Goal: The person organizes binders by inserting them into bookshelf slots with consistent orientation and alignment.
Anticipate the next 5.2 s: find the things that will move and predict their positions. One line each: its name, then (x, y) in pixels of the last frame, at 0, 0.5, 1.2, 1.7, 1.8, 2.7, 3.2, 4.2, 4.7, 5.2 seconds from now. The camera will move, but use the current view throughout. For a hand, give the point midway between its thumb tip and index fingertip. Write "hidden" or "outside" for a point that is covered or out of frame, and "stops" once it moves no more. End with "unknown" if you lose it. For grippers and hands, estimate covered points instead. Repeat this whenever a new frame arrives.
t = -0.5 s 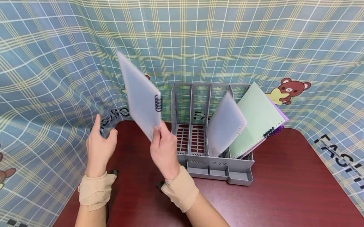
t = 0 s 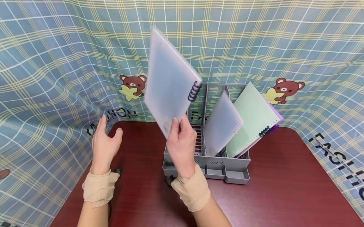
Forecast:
translucent blue binder with dark rings: (171, 85) (192, 80) (220, 83) (237, 81) (241, 81) (252, 85) (244, 90) (230, 100) (227, 103) (223, 108)
left hand: (110, 120) (121, 120) unknown
right hand: (172, 119) (189, 117) (212, 115) (225, 118) (228, 117) (238, 117) (234, 119) (225, 123) (223, 124) (220, 127)

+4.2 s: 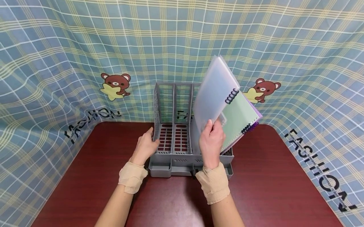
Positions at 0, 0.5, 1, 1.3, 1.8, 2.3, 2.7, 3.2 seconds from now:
translucent blue binder with dark rings: (214, 99) (211, 103) (207, 107) (203, 108) (201, 112) (198, 115) (201, 118) (202, 118)
right hand: (209, 122) (208, 123) (205, 125) (202, 128) (199, 131) (198, 131) (197, 135) (199, 140)

